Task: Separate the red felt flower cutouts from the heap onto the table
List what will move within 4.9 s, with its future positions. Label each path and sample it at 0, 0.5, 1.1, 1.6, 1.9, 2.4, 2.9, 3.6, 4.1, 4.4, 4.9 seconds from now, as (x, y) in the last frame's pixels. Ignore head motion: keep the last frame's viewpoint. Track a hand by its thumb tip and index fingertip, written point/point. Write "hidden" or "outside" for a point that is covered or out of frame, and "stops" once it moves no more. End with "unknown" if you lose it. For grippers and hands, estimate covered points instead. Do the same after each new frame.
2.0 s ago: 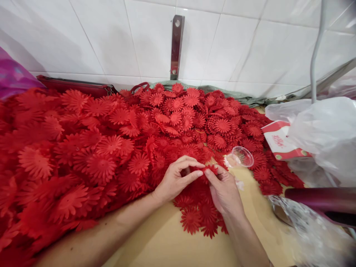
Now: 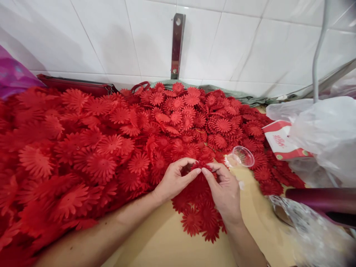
stack of red felt flowers: (202, 162) (199, 160) (205, 163) (198, 161) (199, 163) (205, 164) (212, 163) (204, 165) (204, 164) (208, 167) (201, 163)
left hand: (201, 170)/(200, 166) (198, 165)/(195, 171) (201, 167)/(196, 169) (198, 162)/(193, 165) (203, 170)/(196, 169) (202, 168)/(195, 170) (195, 160)/(192, 152) (198, 169)/(201, 161) (195, 166)/(196, 167) (187, 160)/(188, 150) (195, 165)/(196, 165)
right hand: (204, 168)/(205, 167) (206, 169)/(206, 159) (220, 164)/(215, 163) (205, 171)/(207, 163) (204, 169)/(202, 166) (212, 164)/(211, 163) (211, 164)/(218, 156) (206, 166)/(207, 165) (204, 169)/(208, 167) (210, 165)/(210, 161) (202, 170)/(208, 161)

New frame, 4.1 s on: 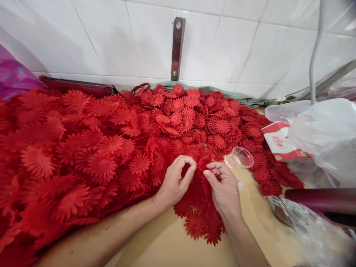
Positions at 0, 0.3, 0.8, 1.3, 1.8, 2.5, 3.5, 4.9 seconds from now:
stack of red felt flowers: (204, 165) (208, 167) (200, 164) (200, 164) (195, 159) (202, 164) (206, 168) (201, 163)
left hand: (194, 167)/(195, 167) (186, 161)/(188, 151) (195, 165)/(196, 166) (201, 171)/(199, 170) (191, 160)/(191, 163) (193, 164)/(200, 162) (199, 167)/(197, 169) (197, 166)/(193, 170)
right hand: (204, 169)/(207, 168) (209, 165)/(210, 161) (202, 170)/(207, 162) (203, 169)/(202, 167) (218, 163)/(220, 162) (203, 169)/(208, 161) (221, 165)/(215, 169) (200, 171)/(210, 158)

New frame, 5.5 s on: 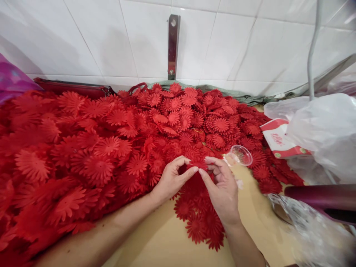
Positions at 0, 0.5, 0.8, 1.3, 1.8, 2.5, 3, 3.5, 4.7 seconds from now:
left hand: (198, 168)/(194, 170) (199, 169)/(195, 173) (196, 168)/(200, 173) (198, 168)/(196, 174) (192, 163)/(191, 159) (199, 169)/(193, 166) (196, 164)/(193, 162) (196, 164)/(190, 161) (191, 169)/(196, 163)
right hand: (202, 169)/(207, 160) (199, 170)/(198, 168) (203, 169)/(203, 169) (203, 169)/(204, 169) (217, 164)/(216, 163) (200, 171)/(206, 159) (216, 163)/(215, 161) (212, 165)/(212, 159) (211, 171)/(202, 166)

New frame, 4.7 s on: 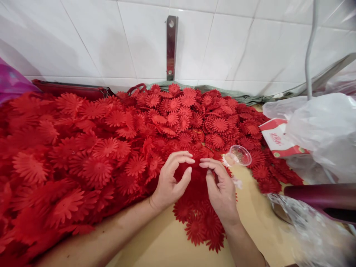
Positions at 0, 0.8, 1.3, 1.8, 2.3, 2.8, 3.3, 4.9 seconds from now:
small pile of red felt flowers: (199, 211) (196, 224) (202, 242) (187, 205) (188, 207) (183, 207) (182, 226) hidden
left hand: (190, 170)/(195, 164) (186, 178)/(197, 174) (218, 224)/(228, 221) outside/(234, 250) outside/(243, 252) (208, 266)/(217, 242) outside (226, 125)/(223, 122)
right hand: (210, 172)/(201, 166) (196, 174)/(191, 172) (211, 165)/(206, 162) (201, 160)/(193, 149) (214, 172)/(202, 162) (230, 219)/(225, 202) (213, 241)/(221, 211) (156, 189)/(152, 173)

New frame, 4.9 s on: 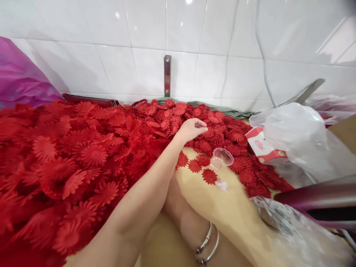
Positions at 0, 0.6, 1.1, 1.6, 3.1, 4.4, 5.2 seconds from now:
thick stack of red felt flowers: hidden hidden (199, 193) (180, 165) (181, 167) (181, 166) (183, 162)
small white tissue wad: (222, 185) (222, 185) (222, 185) hidden (182, 161) (182, 162) (189, 156)
red felt flower cutout: hidden hidden hidden (157, 176) (158, 162) stops
left hand: (209, 129)/(208, 127) (199, 125)/(200, 127) (212, 192)/(210, 211) (180, 162)/(187, 166) (181, 166)/(182, 164) (180, 166)/(182, 164) (179, 165)/(185, 162)
right hand: (143, 185)/(141, 171) (146, 189)/(147, 165) (155, 178)/(152, 153) (186, 165)/(175, 155) (187, 164)/(183, 161) (184, 164)/(181, 164) (189, 160)/(188, 157)

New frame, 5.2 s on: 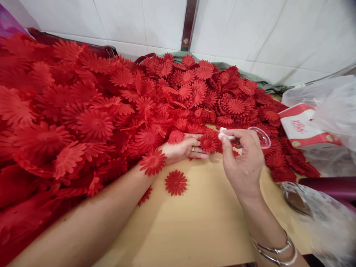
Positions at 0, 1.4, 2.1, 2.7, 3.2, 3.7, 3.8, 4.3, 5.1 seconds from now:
thick stack of red felt flowers: (209, 142) (209, 141) (212, 141) (207, 137) (210, 139) (211, 145) (215, 143) (222, 142) (225, 151)
small white tissue wad: (224, 134) (214, 144) (228, 135) (215, 140) (235, 161) hidden hidden hidden hidden
red felt flower cutout: (153, 162) (154, 163) (153, 165) (155, 167) (157, 167) stops
left hand: (204, 145)/(211, 141) (206, 144)/(211, 138) (208, 141)/(212, 136) (206, 128)/(207, 137) (210, 141)/(206, 133) (214, 143)/(210, 136) (209, 132)/(206, 134) (199, 122)/(205, 131) (198, 124)/(206, 133)
right hand: (222, 139)/(219, 135) (214, 145)/(212, 144) (236, 133)/(230, 132) (214, 144)/(214, 139) (232, 159)/(228, 157) (204, 148)/(201, 131) (209, 145)/(208, 131) (215, 141)/(215, 131) (231, 133)/(219, 157)

